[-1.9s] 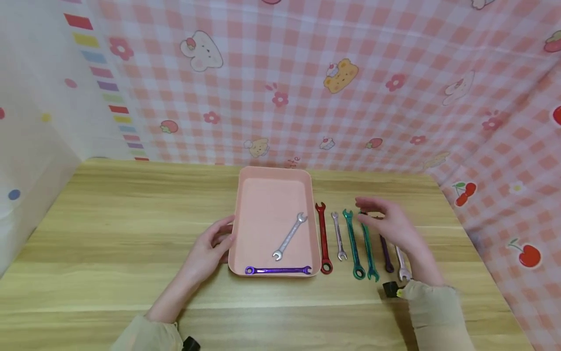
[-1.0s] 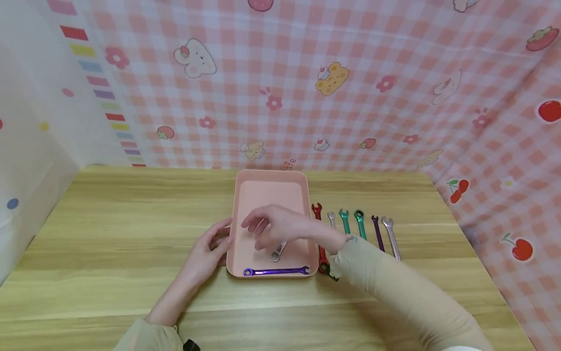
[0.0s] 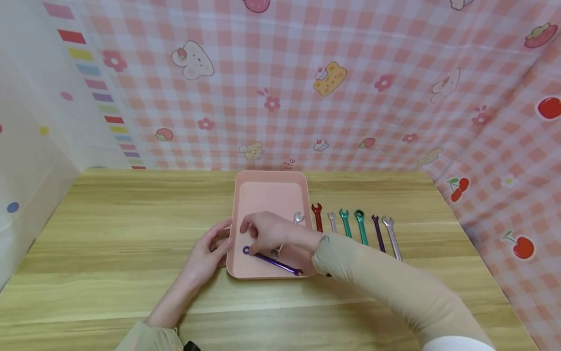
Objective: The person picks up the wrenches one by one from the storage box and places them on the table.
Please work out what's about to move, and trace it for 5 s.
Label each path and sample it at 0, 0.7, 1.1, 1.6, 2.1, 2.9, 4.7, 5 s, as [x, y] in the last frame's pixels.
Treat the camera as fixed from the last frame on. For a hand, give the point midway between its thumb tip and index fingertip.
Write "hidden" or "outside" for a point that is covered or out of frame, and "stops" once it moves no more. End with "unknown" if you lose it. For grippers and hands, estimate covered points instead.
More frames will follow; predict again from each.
purple combination wrench: [273, 261] [266, 247] [260, 238] [260, 237] [259, 235] [254, 226] [412, 242] [413, 246]
right hand: [246, 241] [248, 219] [244, 211] [242, 211] [240, 205] [242, 196] [396, 211] [394, 214]

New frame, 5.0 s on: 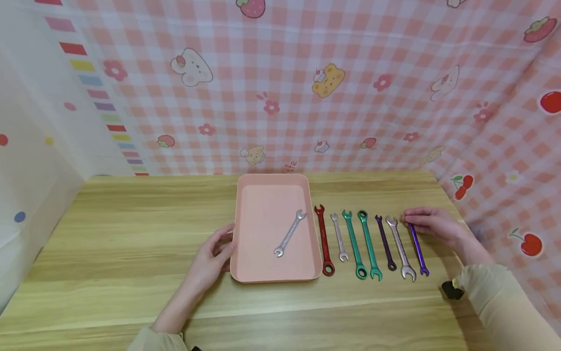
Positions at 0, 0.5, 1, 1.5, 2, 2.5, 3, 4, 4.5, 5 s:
silver open-ended wrench: [290, 233] [290, 233] [290, 233] [290, 233] [290, 233] [290, 233] [290, 233] [267, 230] stops
right hand: [397, 214] [394, 216] [395, 217] [393, 212] [347, 197] [292, 196] [273, 209] [247, 207] [243, 219] [243, 216]

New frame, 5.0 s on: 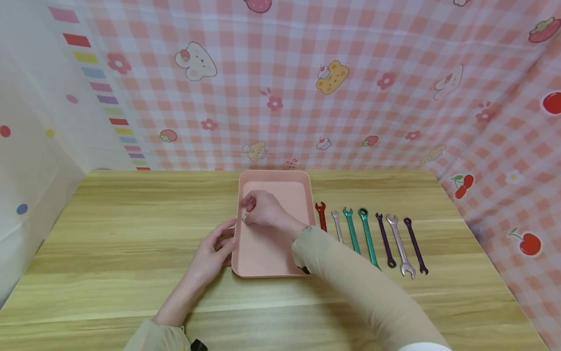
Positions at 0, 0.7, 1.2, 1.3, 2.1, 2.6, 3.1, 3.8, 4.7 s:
silver open-ended wrench: [265, 225] [266, 227] [267, 228] [269, 226] [322, 207] [359, 207] [395, 220] [434, 233] hidden
right hand: [244, 212] [246, 212] [248, 207] [251, 203] [326, 177] [359, 177] [391, 190] [426, 203] unknown

